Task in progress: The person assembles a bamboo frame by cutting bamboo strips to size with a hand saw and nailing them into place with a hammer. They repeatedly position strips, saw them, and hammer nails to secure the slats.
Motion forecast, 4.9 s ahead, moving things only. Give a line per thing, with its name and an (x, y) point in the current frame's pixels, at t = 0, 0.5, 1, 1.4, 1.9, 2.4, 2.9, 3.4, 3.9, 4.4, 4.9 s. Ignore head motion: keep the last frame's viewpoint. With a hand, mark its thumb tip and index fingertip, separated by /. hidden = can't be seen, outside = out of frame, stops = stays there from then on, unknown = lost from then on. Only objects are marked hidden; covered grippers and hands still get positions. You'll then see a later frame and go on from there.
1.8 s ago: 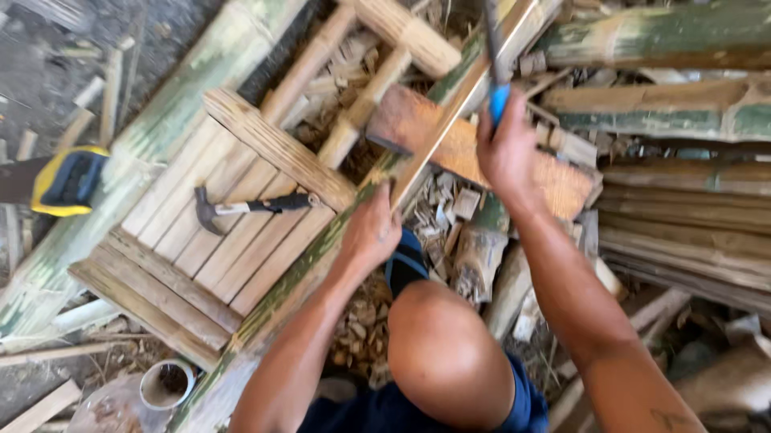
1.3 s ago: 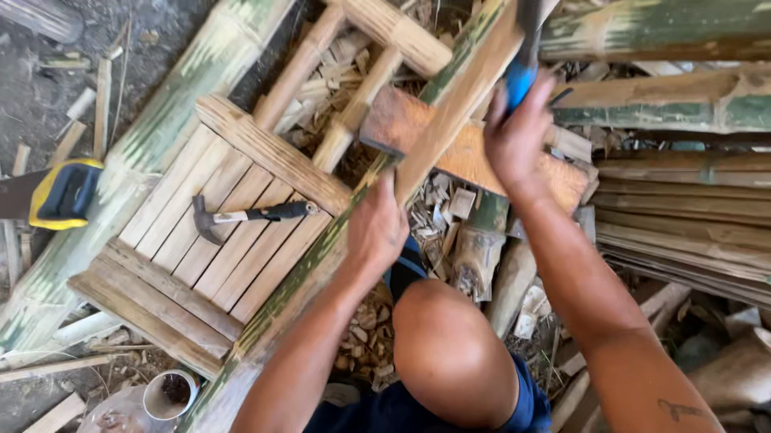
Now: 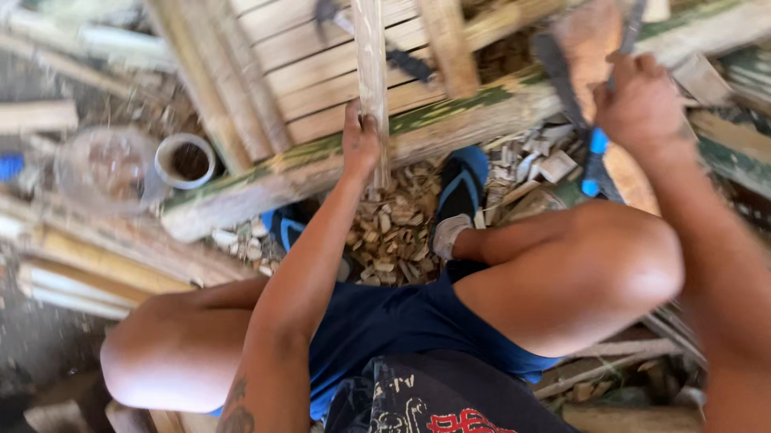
machete with blue handle: (622, 66) (608, 150) stops
claw hammer: (359, 34) (359, 34) (359, 34) (359, 34) (372, 53) (377, 84) (341, 173) (326, 172) (331, 140) (321, 21) outside
tan bamboo slat: (371, 72) (257, 126) (251, 120) (240, 112) (210, 63) stops
left hand: (368, 116)/(364, 98) (290, 117)/(268, 101) (212, 181)/(214, 177) (219, 170)/(222, 173) (194, 181)/(193, 175) (298, 143)/(301, 147) (323, 165)/(320, 164) (322, 164)/(321, 159) (284, 117)/(310, 94) (322, 100)/(306, 57) (322, 97)/(306, 57)
right hand: (596, 89)/(615, 66) (321, 132)/(323, 102) (315, 141)/(326, 102) (314, 143)/(321, 102) (377, 79)/(376, 53) (395, 113)/(401, 104) (370, 195)/(353, 154) (359, 196)/(334, 159) (365, 169)/(345, 127) (323, 27)/outside (283, 9)/outside

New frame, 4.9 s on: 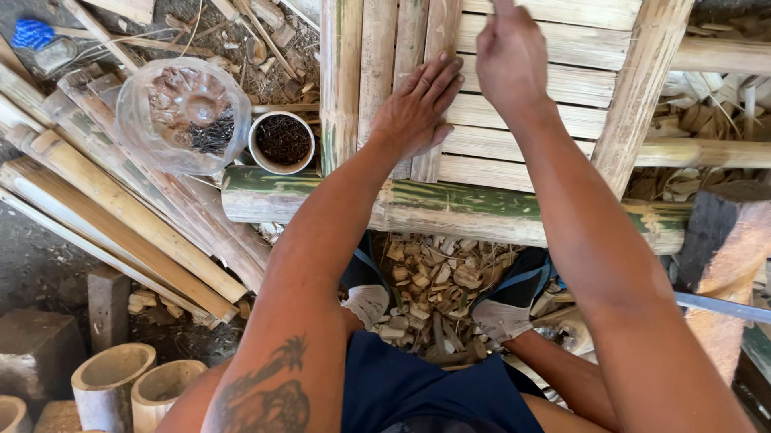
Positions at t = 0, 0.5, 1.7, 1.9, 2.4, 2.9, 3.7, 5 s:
claw hammer: (502, 10) (502, 51) (496, 226) (474, 241) (475, 138) (452, 131) (496, 14) outside
left hand: (454, 126)/(461, 75) (454, 124)/(463, 76) (458, 102)/(470, 54) (459, 100)/(468, 53) (350, 96)/(344, 97) (318, 122)/(318, 124) outside outside
right hand: (489, 23)/outside (496, 57)/(503, 20) (492, 250)/(503, 229) (473, 254)/(467, 220) (465, 162)/(477, 130) (445, 154)/(450, 128) (494, 54)/outside (501, 26)/outside

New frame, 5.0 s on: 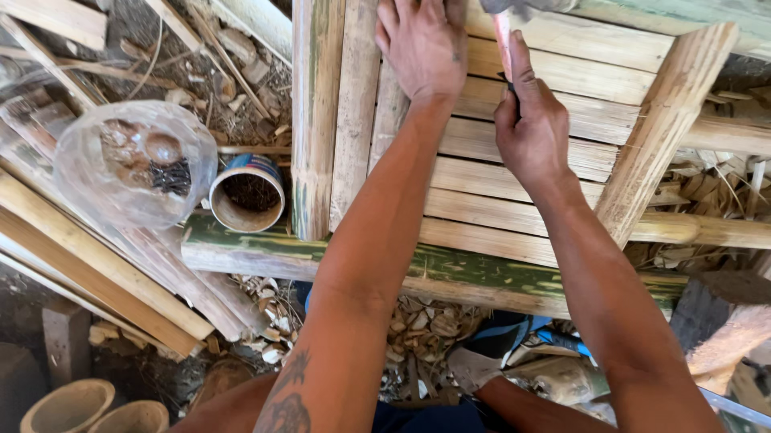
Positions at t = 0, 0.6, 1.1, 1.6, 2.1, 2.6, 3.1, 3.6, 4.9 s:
claw hammer: (506, 54) (546, 61) (515, 52) (590, 120) (525, 31) (557, 149) (589, 208) (536, 167) (457, 398)
left hand: (451, 0)/outside (465, 75)/(435, 22) (467, 82)/(436, 25) (463, 80)/(432, 24) (464, 84)/(436, 33) (384, 84)/(390, 46) (202, 163)/(205, 145) (403, 237)/(454, 178) (403, 185)/(434, 146)
right hand: (510, 96)/(523, 44) (523, 94)/(552, 51) (515, 112)/(530, 61) (545, 115)/(616, 80) (516, 85)/(535, 37) (554, 145)/(571, 109) (553, 179)/(604, 149) (545, 143)/(555, 115) (457, 329)/(460, 304)

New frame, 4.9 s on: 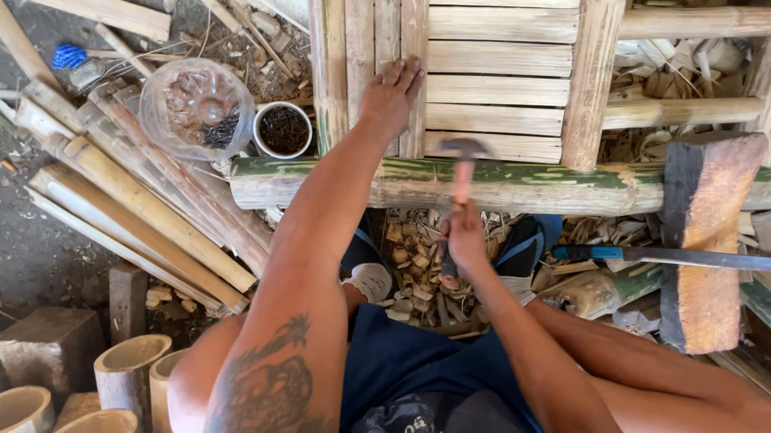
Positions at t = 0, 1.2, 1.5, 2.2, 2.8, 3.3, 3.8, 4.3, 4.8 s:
claw hammer: (459, 202) (545, 114) (506, 99) stops
reddish-brown bamboo slat: (181, 180) (181, 180) (181, 180) (171, 217) (193, 207) outside (426, 151) (445, 108) (440, 100)
left hand: (399, 108)/(419, 72) (331, 138)/(334, 122) (197, 153)/(202, 158) (255, 211)/(240, 204) (249, 213)/(253, 209) (68, 176)/(17, 172) (376, 112)/(436, 113) (431, 123)/(447, 129) (430, 145)/(446, 128)
right hand: (461, 210)/(462, 195) (544, 145)/(553, 115) (402, 160)/(398, 150) (301, 232)/(294, 220) (310, 234)/(306, 223) (365, 195)/(359, 176) (444, 203)/(460, 173) (432, 185)/(449, 162) (465, 137)/(465, 127)

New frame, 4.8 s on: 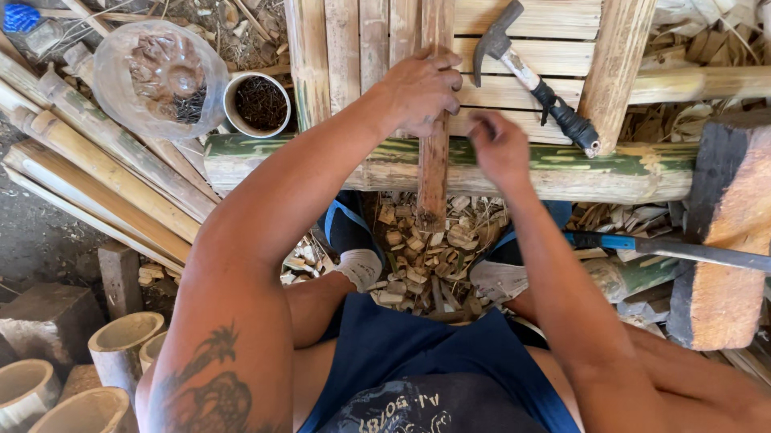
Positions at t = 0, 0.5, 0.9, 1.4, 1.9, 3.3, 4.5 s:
machete with blue handle: (687, 251) (687, 251) (687, 251) (687, 251) (705, 254) outside outside
reddish-brown bamboo slat: (435, 90) (433, 93) (430, 87) (496, 47) (694, 169) (700, 180) outside
left hand: (430, 137)/(450, 116) (430, 140)/(442, 117) (426, 149)/(434, 118) (523, 145)/(534, 111) (743, 183)/(733, 140) (609, 186)/(634, 160) (672, 232)/(678, 200)
right hand: (471, 128)/(471, 115) (492, 98)/(493, 88) (510, 68)/(510, 58) (756, 158)/(753, 150) (592, 235)/(608, 251) (715, 235)/(722, 232) outside

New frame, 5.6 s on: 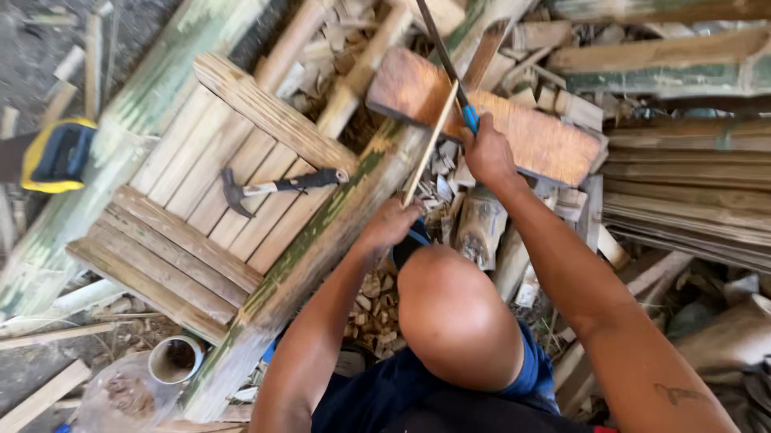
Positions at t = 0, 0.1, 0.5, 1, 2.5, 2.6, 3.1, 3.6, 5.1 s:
machete with blue handle: (448, 66) (450, 71) (457, 83) (446, 123) stops
claw hammer: (272, 186) (272, 186) (272, 186) (272, 186) (272, 186) (272, 186) (272, 186) (272, 186) (291, 229)
reddish-brown bamboo slat: (431, 144) (432, 152) (424, 154) (246, 194) (205, 260) (204, 258) (199, 257) (194, 252) (200, 270)
left hand: (418, 212)/(421, 213) (412, 216)/(418, 214) (411, 215)/(408, 208) (277, 236)/(262, 220) (267, 313)/(239, 293) (269, 312)/(241, 291) (268, 290)/(224, 279) (272, 291)/(225, 274) (275, 308)/(270, 305)
right hand: (461, 142)/(477, 138) (469, 141)/(484, 134) (465, 147)/(481, 142) (339, 173)/(333, 158) (265, 288)/(248, 260) (271, 292)/(256, 261) (284, 298)/(258, 271) (284, 295)/(255, 272) (312, 245)/(303, 228)

